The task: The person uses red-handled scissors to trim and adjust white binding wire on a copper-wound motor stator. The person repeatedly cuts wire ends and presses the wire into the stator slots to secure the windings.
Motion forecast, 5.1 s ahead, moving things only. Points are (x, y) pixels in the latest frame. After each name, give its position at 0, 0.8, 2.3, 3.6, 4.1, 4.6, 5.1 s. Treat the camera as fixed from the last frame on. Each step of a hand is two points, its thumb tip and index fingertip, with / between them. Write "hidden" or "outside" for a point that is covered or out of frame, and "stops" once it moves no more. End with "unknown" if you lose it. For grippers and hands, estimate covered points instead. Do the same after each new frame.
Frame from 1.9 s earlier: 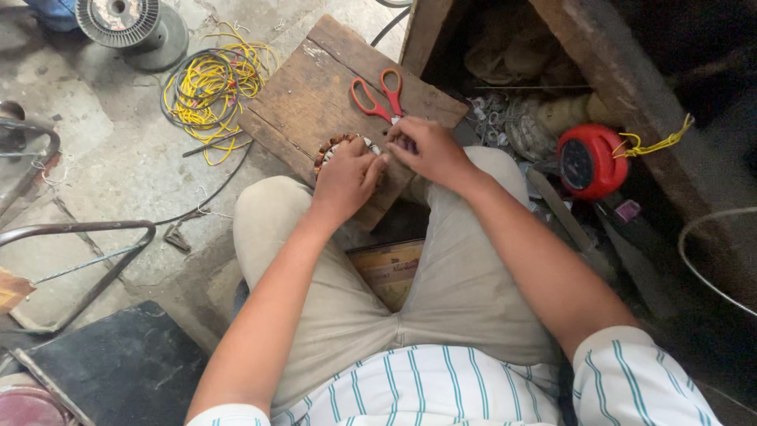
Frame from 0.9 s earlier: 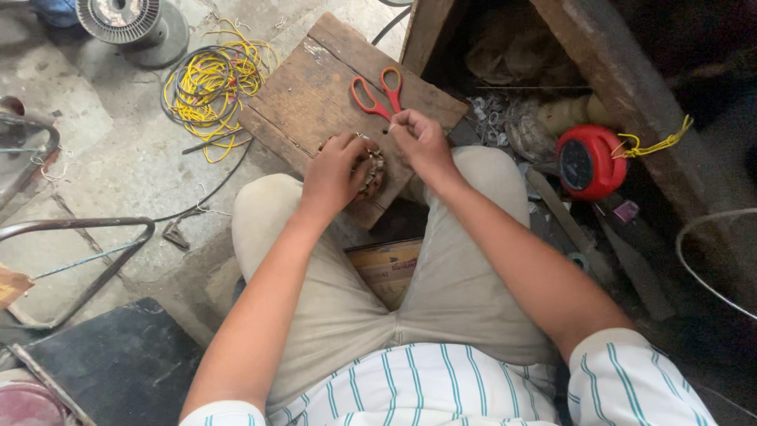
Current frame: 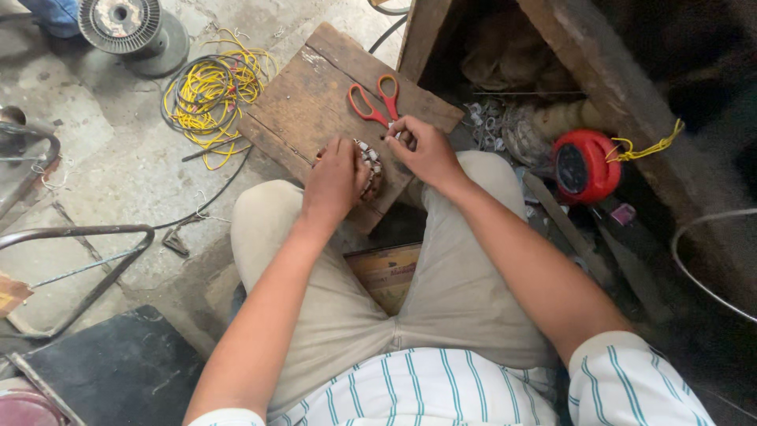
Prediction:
left hand: (361, 158)/(353, 152) (366, 160)/(363, 153) (375, 184)/(375, 175) (373, 179)/(372, 170) (369, 173)/(361, 163) (383, 166)/(369, 179) (351, 161)/(354, 147)
right hand: (389, 142)/(393, 137) (385, 173)/(389, 164) (391, 154)/(393, 151) (397, 165)/(400, 158) (395, 160)/(398, 151) (400, 151)/(407, 137) (400, 157)/(410, 133)

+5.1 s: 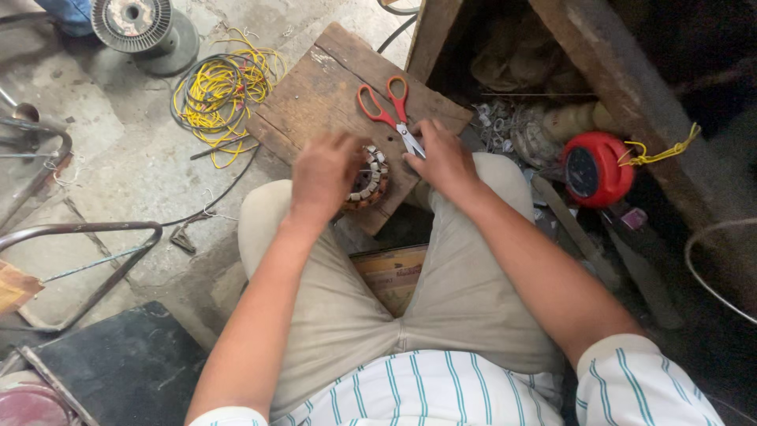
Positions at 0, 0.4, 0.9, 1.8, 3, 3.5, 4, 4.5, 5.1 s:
copper-wound motor stator: (356, 174) (355, 172) (357, 174) (362, 176) (358, 183) (367, 182) (372, 195) stops
white binding wire: hidden (310, 175) (322, 171) (345, 164) (312, 168) hidden hidden hidden hidden
left hand: (359, 159)/(362, 146) (383, 178)/(389, 166) (386, 173)/(379, 157) (310, 132)/(297, 129) (387, 186)/(391, 172) (402, 182)/(403, 169) (402, 191)/(407, 181) (407, 189)/(409, 181) (409, 195)/(410, 184)
right hand: (407, 157)/(418, 133) (408, 158)/(421, 134) (407, 157)/(420, 133) (407, 157)/(420, 131) (417, 168)/(427, 142) (427, 194)/(432, 175) (439, 215)/(440, 198) (433, 205)/(433, 194) (431, 189)/(430, 178)

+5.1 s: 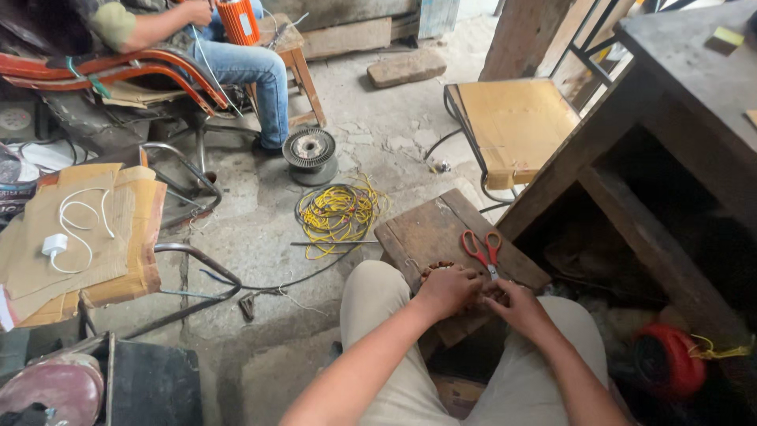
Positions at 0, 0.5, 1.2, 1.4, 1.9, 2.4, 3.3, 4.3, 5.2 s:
copper-wound motor stator: (445, 285) (445, 278) (452, 280) (452, 280) (448, 277) (445, 266) (443, 271) stops
white binding wire: hidden hidden (411, 253) (428, 261) (405, 251) (406, 245) (404, 254) (404, 257) hidden
left hand: (471, 297)/(474, 288) (479, 260)/(473, 276) (375, 198)/(377, 211) (424, 220)/(413, 220) (461, 283)/(464, 271) (457, 272)/(462, 259) (470, 272)/(465, 261) (478, 273)/(465, 271) (470, 278)/(468, 256)
right hand: (487, 301)/(487, 294) (482, 301)/(485, 290) (483, 304)/(485, 295) (480, 298)/(483, 290) (478, 290)/(484, 284) (485, 282)/(486, 271) (482, 285)/(486, 280) (476, 287)/(481, 278) (465, 284)/(469, 269)

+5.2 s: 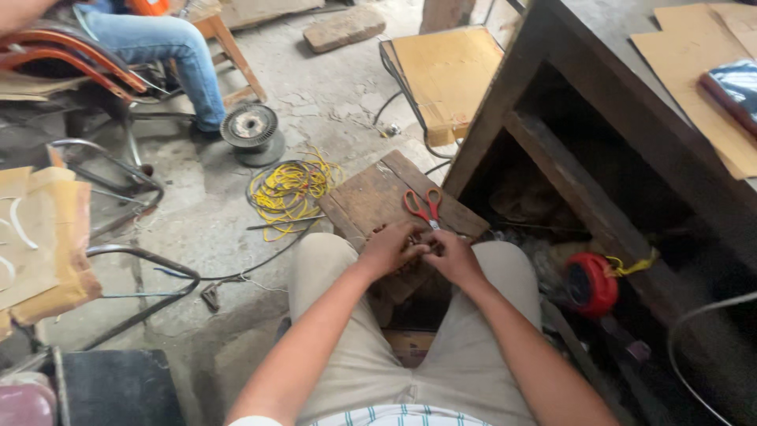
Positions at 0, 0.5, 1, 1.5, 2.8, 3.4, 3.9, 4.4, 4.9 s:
white binding wire: hidden hidden hidden (362, 232) (358, 231) (358, 234) (383, 222) (406, 239) (355, 226)
left hand: (425, 249)/(421, 228) (431, 266)/(429, 249) (412, 216)/(416, 231) (308, 194)/(303, 194) (428, 249)/(423, 242) (429, 252)/(424, 246) (364, 184)/(369, 201) (398, 215)/(397, 208) (422, 258)/(425, 251)
right hand: (424, 256)/(427, 241) (442, 250)/(439, 243) (444, 236)/(441, 233) (430, 259)/(430, 251) (436, 246)/(438, 240) (436, 248)/(441, 242) (430, 246)/(435, 241) (428, 252)/(436, 250) (436, 241)/(438, 236)

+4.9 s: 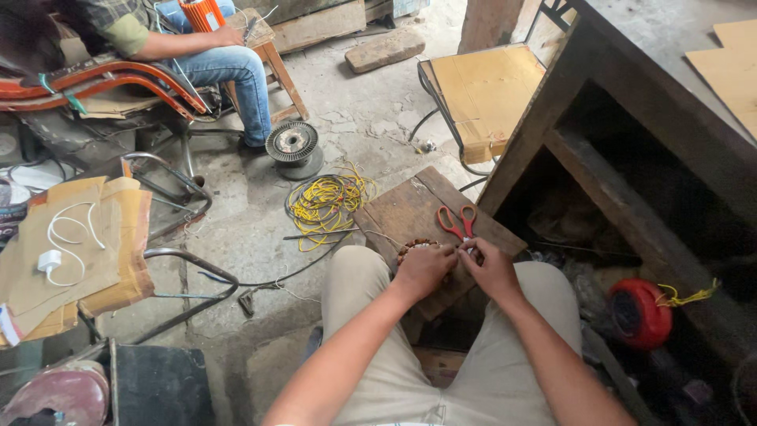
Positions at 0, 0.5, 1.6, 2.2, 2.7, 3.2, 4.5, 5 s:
copper-wound motor stator: (423, 265) (422, 264) (425, 254) (426, 250) (421, 250) (424, 255) (412, 254) (412, 252)
left hand: (448, 269)/(451, 263) (448, 269)/(445, 256) (432, 245)/(436, 237) (438, 238)/(431, 232) (453, 248)/(444, 248) (445, 261)/(445, 257) (434, 227)/(434, 249) (344, 173)/(353, 169)
right hand: (462, 253)/(465, 248) (465, 257)/(465, 250) (462, 259)/(466, 251) (462, 258)/(467, 251) (459, 261)/(466, 254) (459, 270)/(466, 261) (453, 261)/(456, 254) (444, 260)/(449, 254)

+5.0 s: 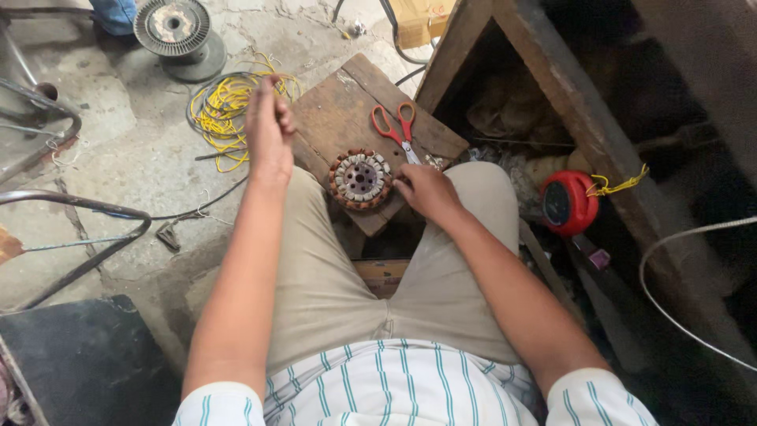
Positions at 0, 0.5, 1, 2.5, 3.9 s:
white binding wire: (325, 167) (361, 172) hidden (302, 162) (314, 160)
left hand: (265, 87)/(277, 81) (346, 132)/(344, 120) (385, 180)/(389, 173) (225, 91)/(246, 110) (374, 174)/(378, 171)
right hand: (396, 185)/(402, 178) (392, 182)/(400, 178) (408, 156)/(410, 155) (396, 180)/(398, 172) (408, 179)/(416, 152)

